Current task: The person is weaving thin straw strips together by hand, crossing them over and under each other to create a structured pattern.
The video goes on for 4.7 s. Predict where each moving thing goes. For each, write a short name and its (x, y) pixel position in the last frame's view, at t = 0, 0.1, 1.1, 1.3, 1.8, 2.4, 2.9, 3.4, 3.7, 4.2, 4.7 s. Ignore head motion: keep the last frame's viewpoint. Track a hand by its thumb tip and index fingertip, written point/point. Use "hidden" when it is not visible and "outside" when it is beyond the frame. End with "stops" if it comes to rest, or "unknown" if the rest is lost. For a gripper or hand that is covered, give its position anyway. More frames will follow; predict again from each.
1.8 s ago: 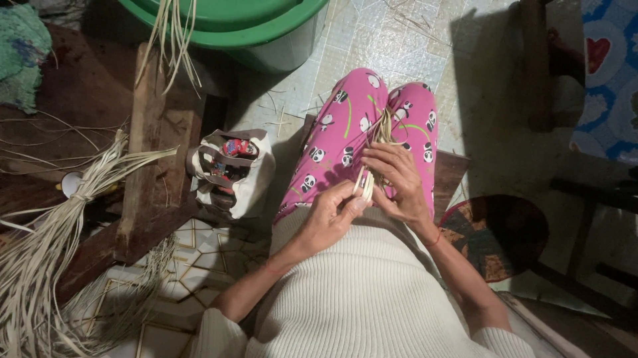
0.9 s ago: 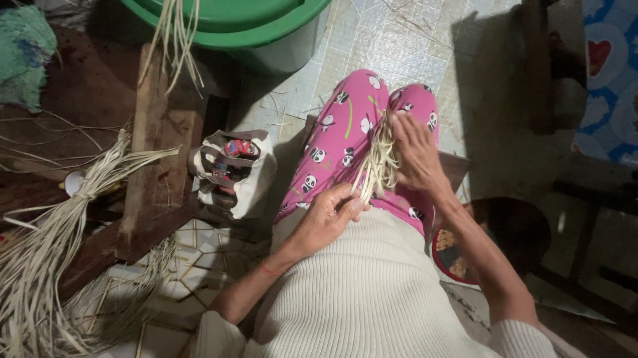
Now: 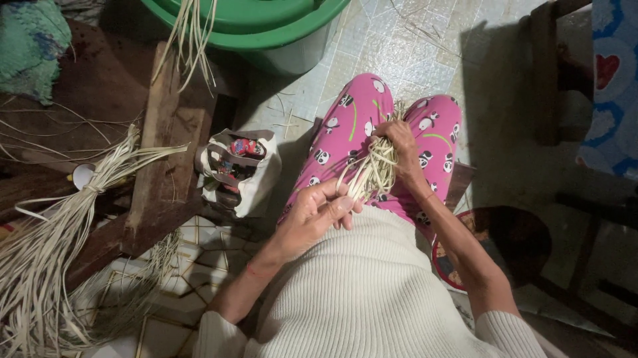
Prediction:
straw strip weaving bundle: (378, 162) (378, 162) (380, 154) (384, 150) (388, 140) (392, 138) (390, 150) (399, 152) (392, 161) (403, 162) (378, 150)
left hand: (353, 200)/(357, 206) (352, 202)/(355, 208) (356, 193)/(358, 199) (355, 190)/(358, 197) (345, 179)/(349, 185) (341, 169)/(344, 174) (324, 137)/(330, 141) (314, 119)/(316, 120) (339, 114)/(341, 114) (351, 111)/(354, 112) (344, 160)/(349, 163)
right hand: (366, 142)/(370, 137) (367, 141)/(370, 137) (378, 133)/(385, 123) (382, 131)/(391, 120) (393, 118)/(394, 112) (400, 128)/(390, 112) (385, 140)/(388, 131) (405, 150)/(394, 138) (383, 152)/(383, 143) (406, 168)/(395, 141) (382, 135)/(386, 125)

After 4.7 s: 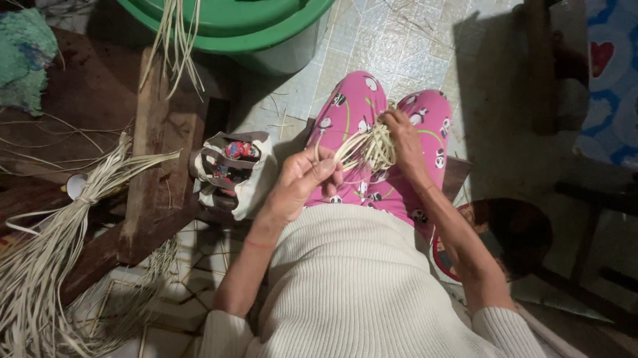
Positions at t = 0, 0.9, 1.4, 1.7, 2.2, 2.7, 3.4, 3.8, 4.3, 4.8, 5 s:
straw strip weaving bundle: (371, 148) (384, 155) (395, 154) (395, 156) (394, 154) (396, 157) (400, 159) (397, 157) (394, 156) (399, 154) (399, 154)
left hand: (334, 160)/(340, 163) (363, 195)/(375, 192) (387, 207)/(397, 213) (387, 212)/(395, 220) (392, 210)/(398, 212) (389, 208)/(392, 216) (395, 203)/(395, 195) (396, 204)/(395, 196) (397, 197)/(393, 189) stops
right hand: (376, 133)/(380, 123) (410, 151)/(402, 128) (399, 189)/(394, 183) (396, 191)/(395, 197) (412, 191)/(408, 189) (402, 199)/(389, 189) (414, 186)/(404, 175) (406, 185)/(403, 187) (400, 185)/(406, 176) (404, 186)/(403, 191) (406, 186)/(404, 191)

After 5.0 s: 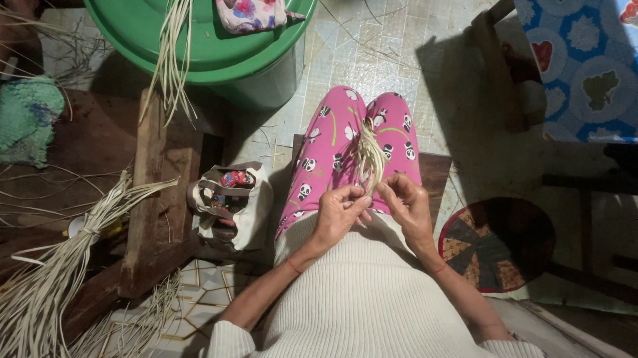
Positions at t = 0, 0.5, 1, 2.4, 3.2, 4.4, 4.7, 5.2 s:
right hand: (376, 186)/(377, 191) (378, 183)/(378, 185) (373, 185)/(374, 185) (369, 189)/(373, 193) (375, 191)/(374, 186) (361, 186)/(361, 186) (380, 189)/(378, 195) (535, 247)/(531, 248)

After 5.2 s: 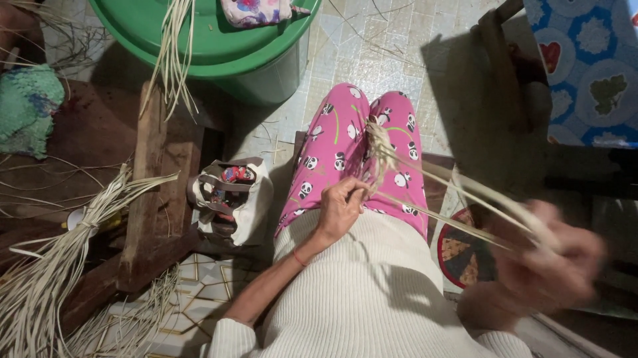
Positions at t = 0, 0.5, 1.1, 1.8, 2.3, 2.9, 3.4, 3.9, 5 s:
straw strip weaving bundle: (381, 156) (371, 154) (371, 152) (369, 152) (372, 154) (373, 154) (373, 153) (381, 154) (374, 157)
left hand: (366, 191)/(371, 190) (354, 183)/(358, 180) (351, 176)/(355, 174) (351, 176)/(353, 172) (351, 177)/(353, 173) (352, 176)/(355, 172) (359, 183)/(365, 180) (365, 190)/(370, 184) (383, 193)/(389, 191)
right hand: (542, 249)/(538, 250) (627, 260)/(603, 236) (434, 194)/(435, 168) (385, 152)/(385, 138) (391, 169)/(397, 166) (391, 173)/(397, 172) (422, 186)/(422, 191) (622, 256)/(601, 252) (396, 200)/(385, 200)

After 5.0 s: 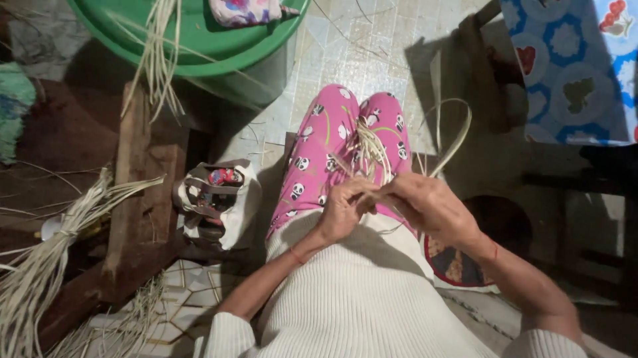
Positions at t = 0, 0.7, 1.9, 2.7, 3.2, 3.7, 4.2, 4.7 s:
left hand: (378, 194)/(384, 192) (380, 193)/(380, 189) (372, 185)/(373, 186) (374, 184)/(375, 182) (376, 190)/(378, 186) (375, 191)/(376, 190) (375, 189)/(375, 188) (367, 189)/(370, 184)
right hand: (392, 199)/(382, 200) (391, 193)/(393, 192) (386, 192)/(385, 192) (375, 193)/(376, 174) (363, 198)/(353, 196) (369, 188)/(364, 183) (375, 181)/(376, 182) (486, 179)/(477, 193)

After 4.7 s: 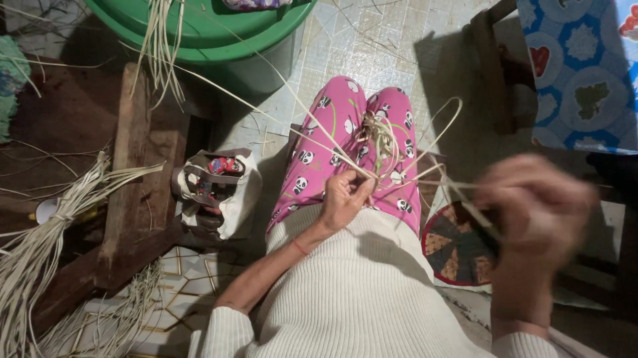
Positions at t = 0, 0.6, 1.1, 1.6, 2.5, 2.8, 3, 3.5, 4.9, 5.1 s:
left hand: (373, 185)/(376, 180) (371, 183)/(373, 180) (371, 177)/(370, 175) (366, 174)/(363, 169) (364, 172)/(360, 168) (364, 172)/(360, 168) (364, 173)/(360, 168) (366, 181)/(365, 171) (378, 181)/(377, 177) (374, 189)/(374, 184)
right hand: (504, 182)/(493, 196) (579, 90)/(600, 53) (398, 175)/(395, 166) (386, 168)/(398, 153) (379, 162)/(391, 163) (386, 158)/(392, 162) (393, 172)/(398, 170) (454, 214)/(441, 215) unknown

